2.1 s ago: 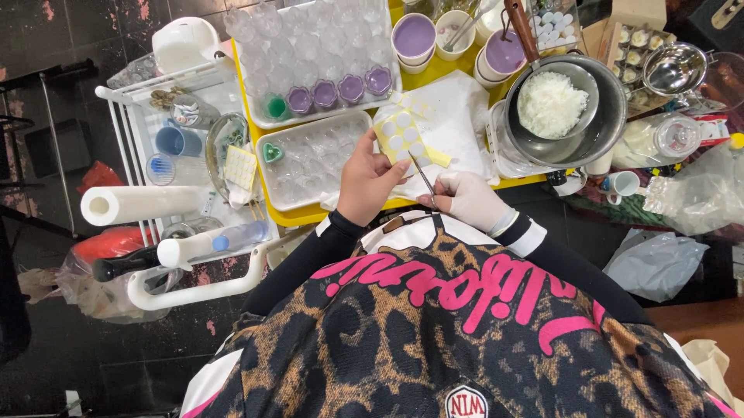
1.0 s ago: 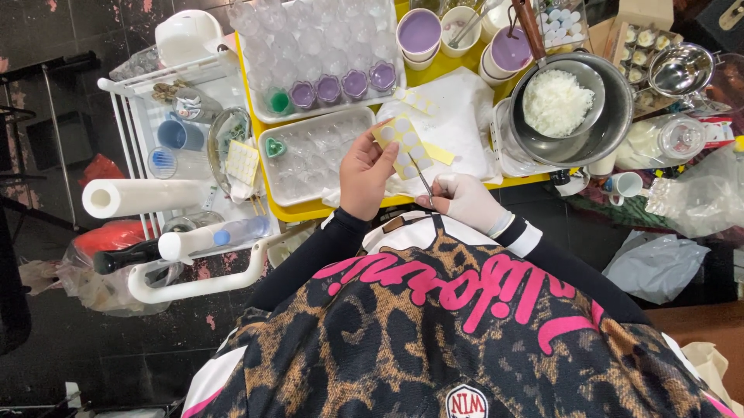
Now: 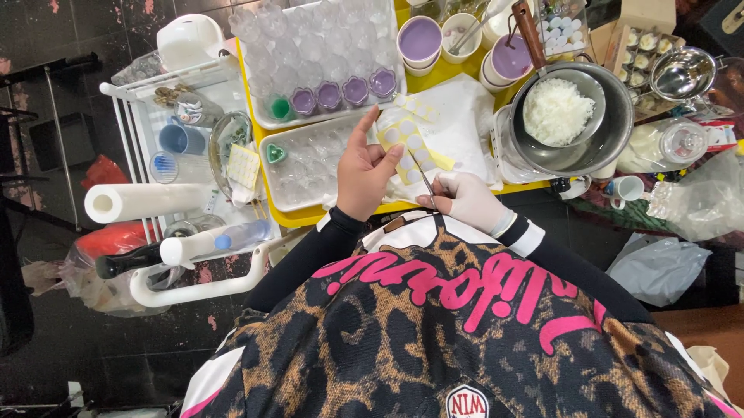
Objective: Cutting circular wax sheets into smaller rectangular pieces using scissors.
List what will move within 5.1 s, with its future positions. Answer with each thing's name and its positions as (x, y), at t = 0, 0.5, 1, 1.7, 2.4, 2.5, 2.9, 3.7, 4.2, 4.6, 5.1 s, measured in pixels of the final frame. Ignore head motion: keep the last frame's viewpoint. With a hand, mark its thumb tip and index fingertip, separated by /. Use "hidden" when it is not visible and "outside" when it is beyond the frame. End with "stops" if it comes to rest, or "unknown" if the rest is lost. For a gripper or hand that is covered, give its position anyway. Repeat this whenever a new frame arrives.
yellow sheet of wax circles: (406, 152) (407, 153) (409, 156) (413, 159) (414, 162) (414, 164) (414, 169) (412, 170) (414, 174) stops
left hand: (399, 150)/(375, 109) (400, 150)/(369, 107) (402, 153)/(371, 107) (407, 160)/(376, 112) (398, 152)/(374, 111) (394, 150)/(367, 111) (397, 153)/(355, 108) (396, 155)/(358, 106) (398, 159)/(360, 104) (399, 160)/(360, 105) (402, 163)/(366, 105)
right hand: (423, 201)/(438, 204) (430, 199)/(439, 203) (422, 201)/(438, 206) (420, 200)/(439, 207) (423, 200)/(446, 206) (422, 202)/(441, 207) (422, 205)/(435, 211) (424, 205)/(440, 211) (427, 207)/(436, 207) (427, 206)/(437, 208) (427, 206)/(419, 199)

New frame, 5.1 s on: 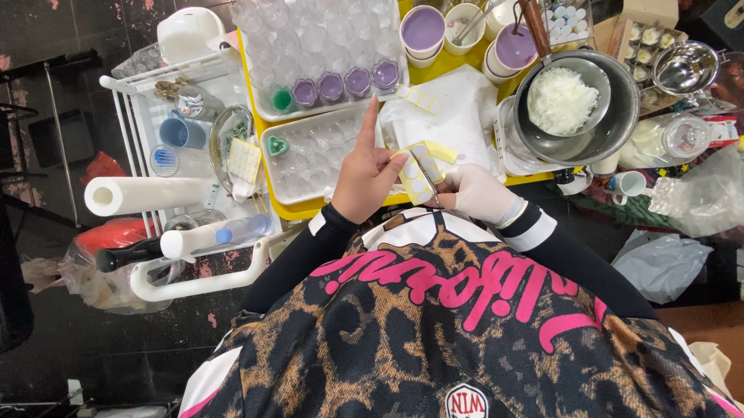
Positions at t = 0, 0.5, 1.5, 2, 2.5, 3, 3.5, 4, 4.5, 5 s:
small metal scissors: (431, 182) (434, 180) (442, 160) (444, 145) (445, 182) (441, 185) (438, 185) stops
yellow sheet of wax circles: (416, 174) (421, 174) (425, 164) (428, 189) (410, 122) (408, 120) (410, 124) (409, 124) (408, 127) (408, 131)
left hand: (402, 159)/(366, 100) (407, 159)/(375, 101) (411, 144)/(385, 103) (418, 200)/(421, 186) (413, 148)/(406, 136) (412, 147)/(403, 125) (414, 152)/(412, 133) (415, 152)/(412, 131) (414, 157)/(409, 134) (414, 160)/(411, 138)
right hand: (427, 202)/(420, 196) (431, 201)/(425, 194) (438, 176)/(441, 163) (438, 165)/(446, 142) (436, 198)/(443, 200) (433, 201)/(443, 202) (427, 200)/(436, 201) (428, 200)/(436, 202) (429, 200)/(439, 204) (427, 199)/(443, 205)

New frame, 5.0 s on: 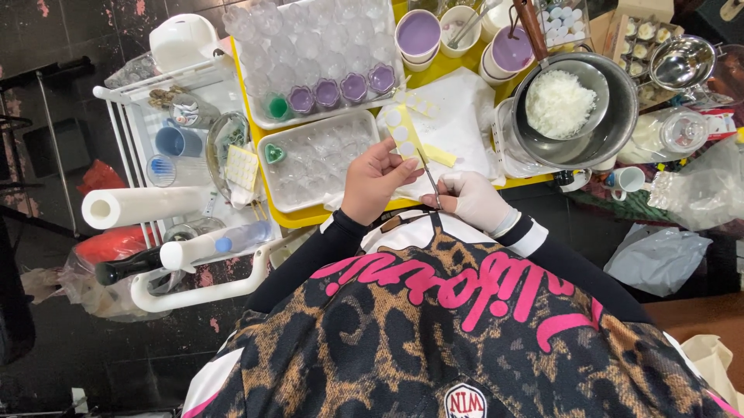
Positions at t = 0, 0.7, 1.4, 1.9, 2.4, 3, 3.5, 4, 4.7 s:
small metal scissors: (432, 183) (435, 182) (437, 177) (438, 175) (442, 173) (441, 171) (442, 167) (455, 172) (464, 156)
yellow sheet of wax circles: (403, 135) (410, 142) (417, 149) (422, 153) (427, 156) (425, 156) (427, 158) (419, 149) (438, 181)
left hand: (410, 163)/(407, 141) (416, 170)/(416, 151) (424, 175)/(412, 178) (426, 179)/(421, 173) (428, 184)/(422, 178) (428, 185)/(420, 179) (431, 183)/(427, 176) (422, 171)/(422, 156) (427, 186)/(439, 170)
right hand: (425, 202)/(441, 207) (427, 200)/(448, 206) (430, 197)/(445, 204) (429, 195)/(433, 202) (431, 192)/(433, 198) (432, 186)/(441, 200) (441, 182)/(446, 192) (443, 182)/(445, 196) (452, 177)/(465, 154)

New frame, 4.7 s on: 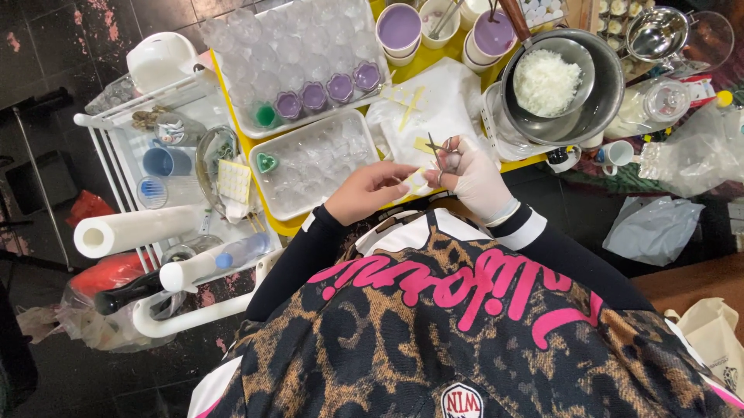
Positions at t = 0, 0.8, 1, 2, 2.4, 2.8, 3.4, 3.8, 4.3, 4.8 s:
small metal scissors: (439, 154) (435, 189) (433, 191) (427, 191) (427, 193) (427, 193) (426, 192) (430, 186) (434, 184) (427, 184)
yellow sheet of wax circles: (416, 181) (393, 159) (400, 161) (402, 167) (402, 168) (403, 170) (402, 173) (404, 169) (395, 152) (402, 159)
left hand: (405, 188)/(416, 171) (388, 168)/(361, 114) (393, 173)/(367, 117) (394, 178)/(363, 116) (393, 178)/(361, 116) (394, 181)/(363, 118) (396, 180)/(366, 116) (401, 171)/(378, 114) (390, 160)/(381, 125) (397, 164)/(376, 124)
right hand: (430, 177)/(440, 152) (432, 209)/(440, 214) (429, 212)/(437, 214) (424, 213)/(438, 217) (423, 213)/(442, 218) (425, 213)/(447, 217) (425, 211)/(446, 212) (424, 202)/(439, 211) (428, 200)/(435, 208) (421, 203)/(441, 210)

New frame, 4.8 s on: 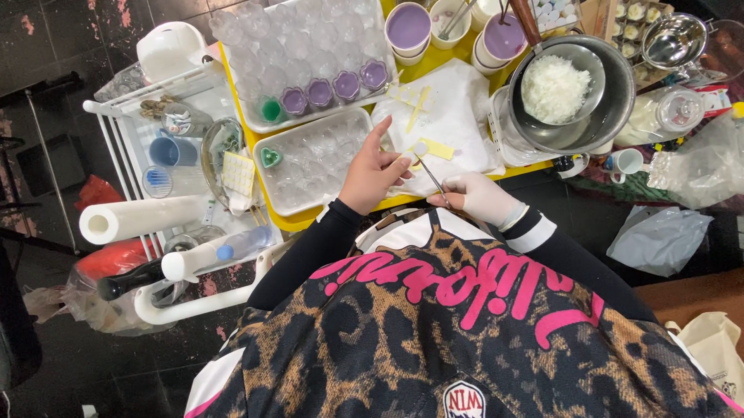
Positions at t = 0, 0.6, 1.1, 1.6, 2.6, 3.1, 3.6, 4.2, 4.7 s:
small metal scissors: (437, 182) (437, 182) (436, 184) (436, 183) (441, 181) (448, 175) (457, 191) (454, 210) (456, 215)
yellow sheet of wax circles: (413, 156) (415, 156) (415, 157) (415, 157) (421, 159) (423, 159) (411, 151) (422, 178) (427, 182)
left hand: (407, 161)/(387, 120) (409, 163)/(386, 117) (409, 164)/(385, 117) (408, 163)/(383, 117) (416, 165)/(394, 115) (422, 158)/(410, 122) (404, 162)/(398, 146) (417, 189)/(404, 140) (421, 195)/(407, 141)
right hand: (430, 201)/(450, 209) (431, 201)/(446, 209) (429, 201)/(447, 211) (430, 202)/(442, 212) (436, 199)/(452, 208) (443, 189)/(450, 202) (451, 213)/(471, 215) (450, 239)/(482, 227) (454, 245)/(482, 233)

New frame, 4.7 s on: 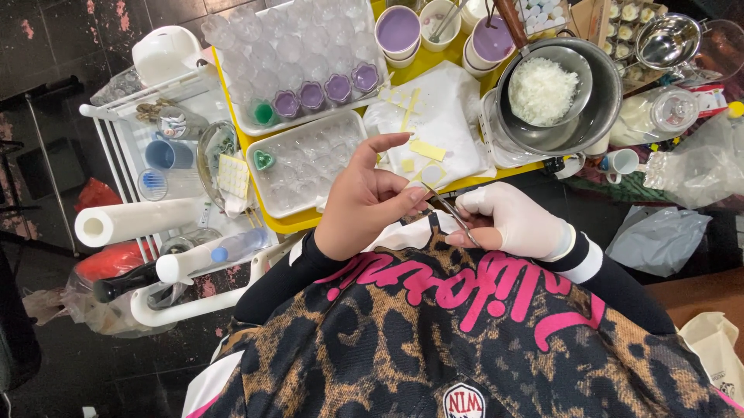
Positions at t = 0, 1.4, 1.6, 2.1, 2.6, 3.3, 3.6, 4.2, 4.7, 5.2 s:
small metal scissors: (453, 214) (449, 192) (441, 178) (449, 168) (457, 175) (460, 169) (441, 167) (448, 187) (450, 197) (446, 197)
yellow sheet of wax circles: (424, 180) (422, 164) (420, 153) (406, 128) hidden hidden hidden hidden hidden hidden
narrow yellow strip of wax circles: hidden hidden hidden hidden hidden hidden (413, 186) (407, 159) (425, 160) (422, 162)
left hand: (418, 193)/(404, 140) (416, 174)/(406, 123) (414, 157)/(401, 117) (412, 144)/(402, 115) (421, 154)/(431, 135) (410, 159)/(412, 157) (400, 198)/(408, 193) (401, 166)/(388, 132) (419, 166)/(399, 118) (419, 170)/(393, 121)
right hand: (452, 243)/(479, 231) (446, 212)/(473, 218) (437, 190)/(447, 201) (442, 178)/(456, 193) (449, 188)/(465, 206) (448, 184)/(449, 198) (430, 178)/(426, 187) (438, 200)/(440, 205) (440, 221)/(452, 220) (436, 221)/(450, 221)

